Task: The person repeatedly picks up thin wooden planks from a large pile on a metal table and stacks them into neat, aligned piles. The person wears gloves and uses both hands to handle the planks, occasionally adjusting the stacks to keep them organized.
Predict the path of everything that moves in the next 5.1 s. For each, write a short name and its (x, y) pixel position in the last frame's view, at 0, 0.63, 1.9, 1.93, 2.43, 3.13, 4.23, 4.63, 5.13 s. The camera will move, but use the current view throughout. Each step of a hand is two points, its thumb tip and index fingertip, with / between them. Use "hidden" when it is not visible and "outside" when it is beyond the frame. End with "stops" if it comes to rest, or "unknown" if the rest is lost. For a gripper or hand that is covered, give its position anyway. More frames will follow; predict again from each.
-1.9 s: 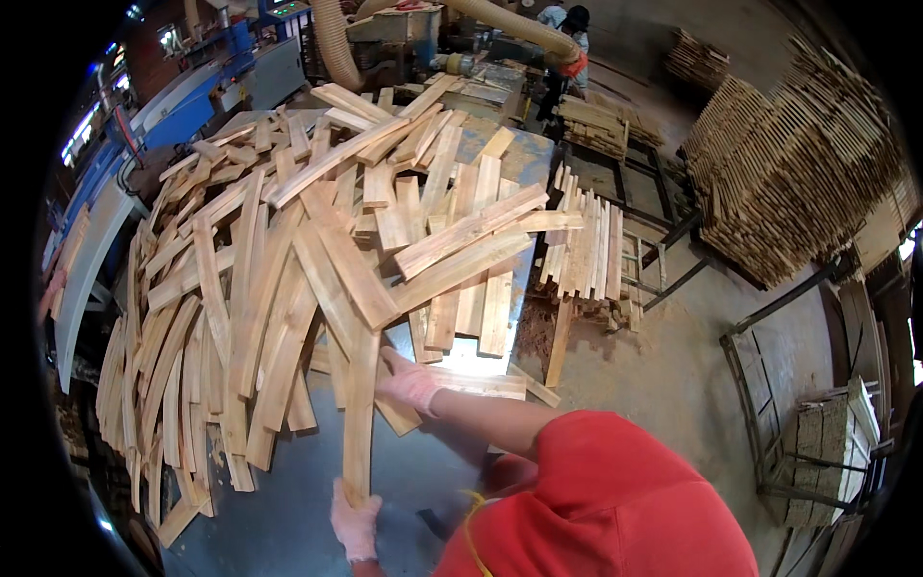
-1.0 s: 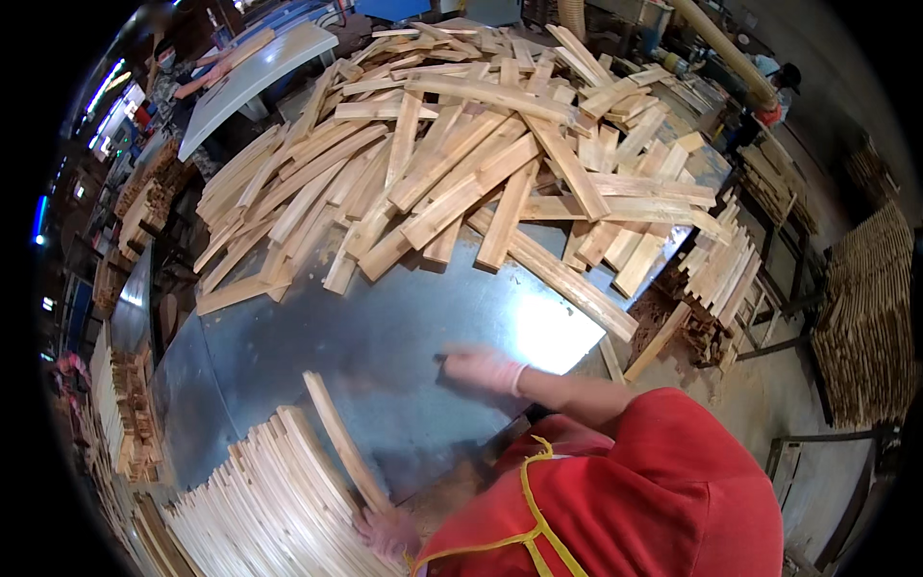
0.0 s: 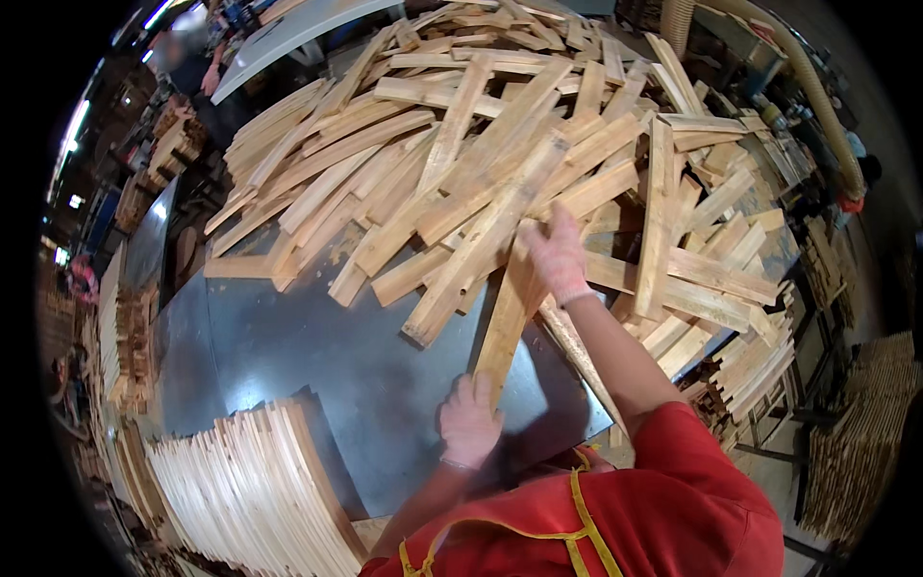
tan wooden plank: (511, 314) (326, 468) (329, 488) (329, 488) (329, 488) (329, 488) hidden hidden hidden
long pale wooden plank: (486, 238) (486, 238) (472, 309) (470, 316) (377, 449) (326, 479) (338, 477) stops
light wooden plank: (656, 216) (618, 291) (523, 308) (517, 319) (375, 466) (338, 474) (352, 477) stops
wide wooden plank: hidden hidden hidden hidden hidden (650, 154) (626, 230) (589, 250) (433, 372)
left hand: (501, 417)/(476, 371) (352, 515)/(331, 501) (475, 409)/(426, 369) (478, 415)/(430, 374) (422, 518)/(415, 489) (388, 502)/(349, 481) (387, 506)/(349, 491) (411, 490)/(376, 468) (478, 398)/(471, 391)
right hand: (527, 227)/(555, 201) (613, 311)/(625, 292) (521, 295)/(527, 293) (513, 319)/(523, 314) (406, 468)/(415, 451) (449, 310)/(467, 292) (642, 275)/(671, 248) (598, 278)/(624, 238) (484, 417)/(479, 386)

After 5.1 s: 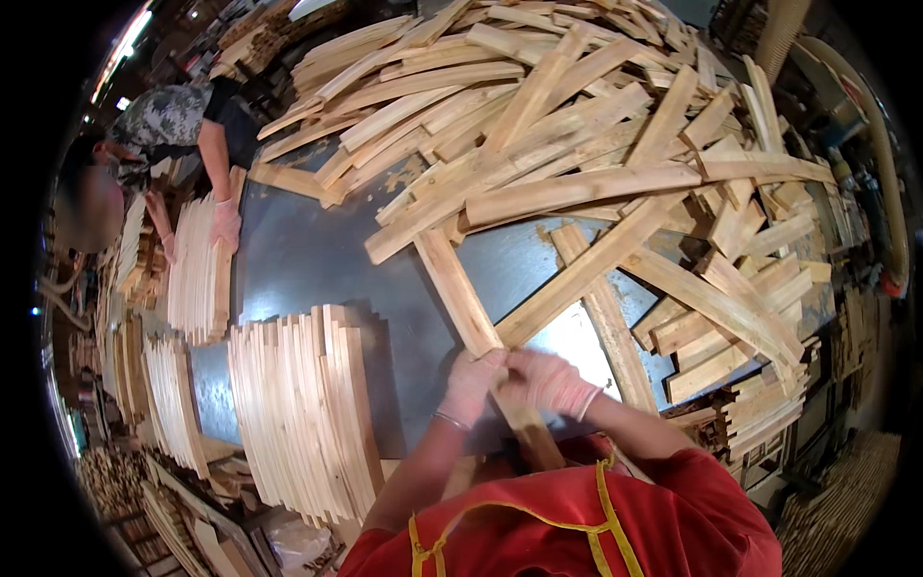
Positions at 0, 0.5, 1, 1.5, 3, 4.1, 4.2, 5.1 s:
wide wooden plank: (473, 320) (368, 386) (363, 395) (363, 395) hidden hidden hidden hidden
smooth pale wooden plank: (704, 297) (557, 255) (394, 391) (368, 391) hidden hidden hidden hidden
long rough-edged plank: (609, 325) (609, 325) (609, 325) hidden (759, 431) hidden hidden hidden
broad wooden plank: (490, 173) (490, 173) (490, 173) (485, 189) hidden (538, 377) (538, 377) (493, 361)
left hand: (507, 360)/(499, 351) (382, 427)/(354, 399) (379, 421)/(336, 402) (389, 418)/(344, 396) (551, 311)/(527, 268) (431, 455)/(402, 432) (466, 462)/(441, 435) (493, 453)/(464, 422)
right hand: (509, 380)/(512, 348) (572, 273)/(559, 234) (405, 369)/(424, 347) (499, 187)/(500, 155) (732, 442)/(730, 445) (582, 378)/(607, 350) (599, 377)/(619, 353) (701, 308)/(703, 270)

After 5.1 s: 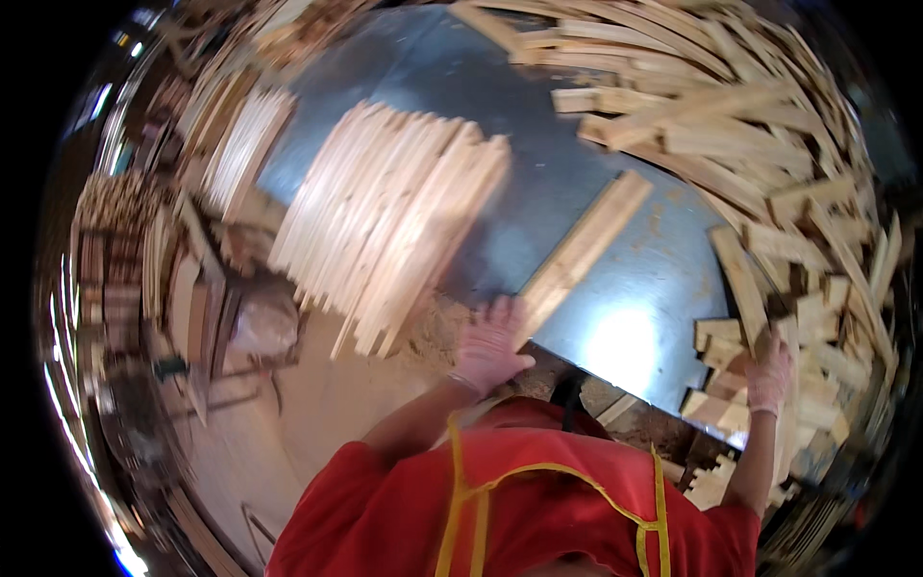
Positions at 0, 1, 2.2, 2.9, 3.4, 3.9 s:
bundle of wooden planks: hidden (478, 252) (454, 250) (467, 224) (413, 199) (347, 167)
left hand: (515, 343)/(513, 297) (415, 377)/(417, 369) (403, 257)/(401, 214) (431, 303)/(436, 270) (412, 284)/(419, 254) (343, 218)/(334, 193)
right hand: (752, 358)/(773, 327) (523, 229)/(541, 218) (507, 258)/(503, 242) (466, 262)/(503, 255) (392, 227)/(428, 237) (365, 164)/(386, 154)

